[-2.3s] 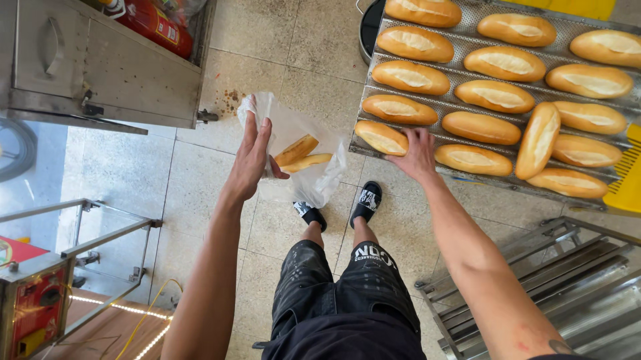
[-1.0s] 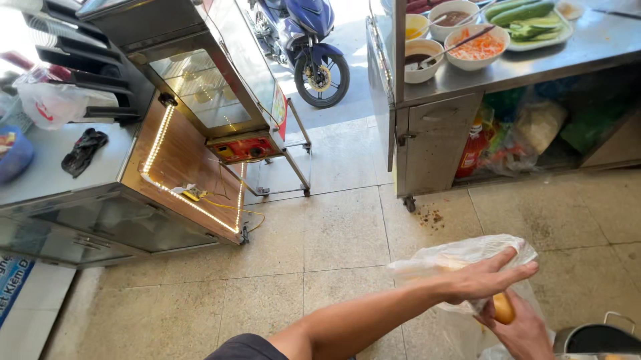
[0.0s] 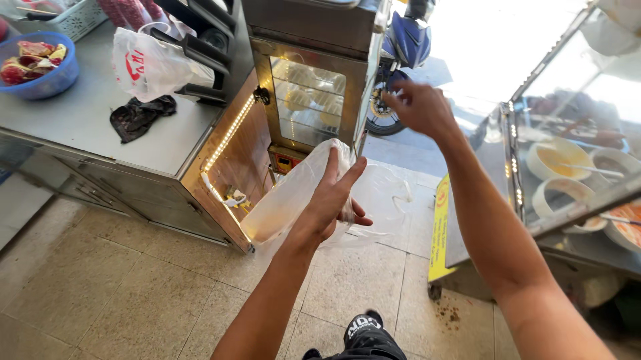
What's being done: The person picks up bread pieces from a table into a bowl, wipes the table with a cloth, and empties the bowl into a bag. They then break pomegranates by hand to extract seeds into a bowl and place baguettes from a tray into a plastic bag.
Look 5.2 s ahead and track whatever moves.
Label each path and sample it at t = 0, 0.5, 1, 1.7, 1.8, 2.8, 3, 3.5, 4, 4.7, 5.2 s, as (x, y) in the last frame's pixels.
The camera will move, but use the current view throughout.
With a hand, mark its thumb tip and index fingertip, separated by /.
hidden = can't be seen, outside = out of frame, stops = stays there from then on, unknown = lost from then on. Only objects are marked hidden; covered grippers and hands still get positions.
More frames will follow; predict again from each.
clear plastic bag: (320, 200) (290, 172) (256, 180) outside outside outside outside outside outside outside outside
golden baguette: hidden outside (289, 44) hidden hidden hidden hidden hidden hidden hidden hidden
left hand: (362, 161)/(331, 149) (250, 124)/(229, 134) (172, 132)/(209, 140) outside outside unknown
right hand: (387, 99)/(395, 92) outside (335, 55)/(317, 19) outside outside outside outside outside outside outside outside

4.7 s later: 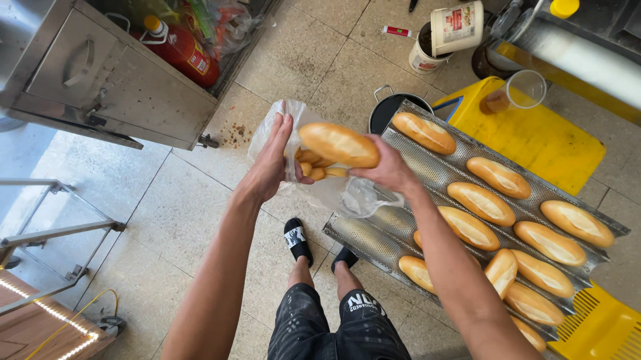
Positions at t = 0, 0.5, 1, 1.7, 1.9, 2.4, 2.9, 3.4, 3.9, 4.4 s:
clear plastic bag: (320, 165) (339, 141) (335, 151) (486, 107) (499, 91) (472, 128) (464, 129) (444, 157) (443, 169) (483, 146)
golden baguette: (339, 144) (315, 160) hidden hidden hidden hidden hidden hidden hidden hidden
golden baguette: (424, 132) (415, 125) (369, 122) (444, 110) (488, 115) hidden hidden hidden hidden hidden
golden baguette: (499, 177) (499, 177) (499, 177) (498, 172) (501, 174) (489, 162) (513, 156) (422, 163) hidden hidden
golden baguette: (481, 203) (481, 203) (481, 203) (481, 203) (481, 203) (481, 203) (481, 203) (481, 203) (481, 203) (465, 185)
left hand: (288, 120)/(277, 112) (282, 119)/(274, 101) (314, 103)/(304, 89) outside outside (418, 93)/(401, 57) (415, 89)/(401, 56) (439, 146)/(450, 99) (395, 129)/(387, 87) (421, 105)/(391, 58)
right hand: (351, 177)/(361, 140) (412, 142)/(440, 112) (379, 154)/(388, 112) (482, 191)/(528, 174) (482, 184)/(522, 167) (479, 176)/(516, 158) (501, 163)/(542, 161) (415, 148)/(410, 129) (520, 156)/(606, 143) (460, 202)/(486, 182)

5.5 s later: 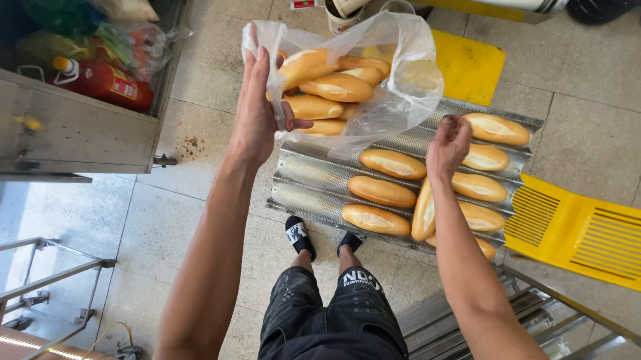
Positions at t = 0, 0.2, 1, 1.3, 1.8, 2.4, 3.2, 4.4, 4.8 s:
clear plastic bag: (346, 85) (339, 83) (324, 77) (313, 84) (326, 87) (324, 100) (310, 85) (447, 78) (430, 70)
golden baguette: (393, 164) (384, 162) (423, 176) (449, 80) hidden hidden hidden hidden hidden
golden baguette: (425, 208) (425, 208) (420, 208) (374, 98) hidden hidden hidden hidden hidden
golden baguette: (382, 191) (382, 191) (382, 191) (382, 191) (367, 181) (362, 224) (380, 137) hidden hidden
golden baguette: (376, 220) (376, 220) (376, 220) (376, 220) (376, 220) (369, 209) (409, 91) hidden hidden
golden baguette: (496, 129) (496, 129) (496, 129) (496, 129) (496, 129) (496, 129) (496, 129) (493, 105) (488, 108)
left hand: (265, 56)/(249, 27) (265, 65)/(251, 37) (258, 64)/(242, 34) (274, 67)/(257, 41) (269, 58)/(260, 37) (272, 68)/(253, 47) (283, 63)/(265, 36) outside outside
right hand: (429, 121)/(441, 115) (386, 177)/(404, 150) (414, 182)/(426, 181) (428, 108)/(423, 82) (371, 185)/(387, 168) (372, 248)/(378, 214) (385, 179)/(408, 132) (483, 127)/(516, 100) (490, 131)/(513, 110)

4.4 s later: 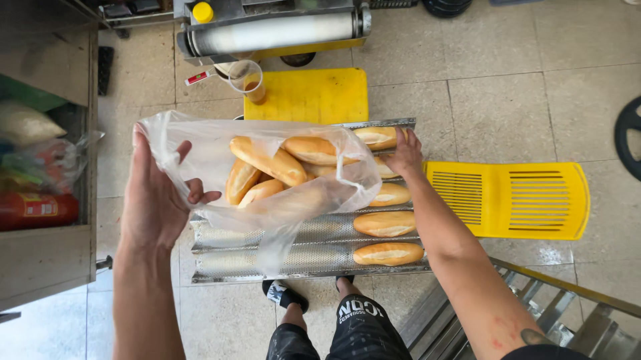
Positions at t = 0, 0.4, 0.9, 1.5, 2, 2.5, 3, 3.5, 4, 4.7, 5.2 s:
clear plastic bag: (275, 170) (267, 160) (267, 153) (288, 179) (258, 183) (260, 169) (268, 170) (296, 186) (267, 175) (269, 177) (277, 180)
golden baguette: (379, 137) (377, 139) (380, 162) (393, 121) (238, 191) (248, 179) (254, 182) hidden hidden hidden hidden
golden baguette: (381, 166) (381, 166) (376, 174) (340, 137) hidden hidden hidden hidden hidden hidden hidden
golden baguette: (386, 194) (386, 194) (386, 194) (386, 194) (386, 194) (374, 204) (366, 245) (349, 182) (248, 178) (249, 192) hidden
golden baguette: (386, 223) (386, 223) (386, 223) (386, 223) (386, 223) (386, 223) (370, 223) (303, 163) hidden hidden hidden
left hand: (131, 133)/(179, 124) (154, 134)/(132, 122) (165, 130)/(151, 113) (222, 145)/(215, 127) (180, 150)/(169, 124) (189, 153)/(168, 125) (194, 153)/(186, 127) (247, 147)/(246, 127) (198, 148)/(191, 121) (202, 160)/(216, 142) (230, 167)/(242, 166)
right hand: (381, 157)/(398, 125) (387, 159)/(401, 133) (393, 171)/(395, 163) (412, 167)/(392, 146) (384, 174)/(390, 166) (378, 221)/(390, 205) (381, 265)/(384, 242) (355, 219)/(344, 190) (388, 246)/(403, 219) (389, 265)/(403, 235) (302, 179)/(307, 138)

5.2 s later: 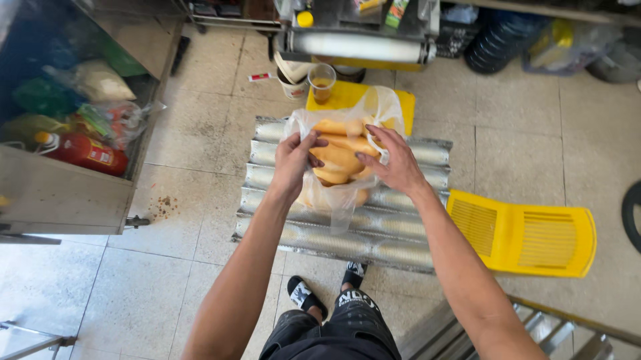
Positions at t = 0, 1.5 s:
clear plastic bag: (344, 155) (72, 356)
left hand: (313, 133)/(320, 137) outside
right hand: (362, 161)/(374, 129) (91, 214)/(105, 203)

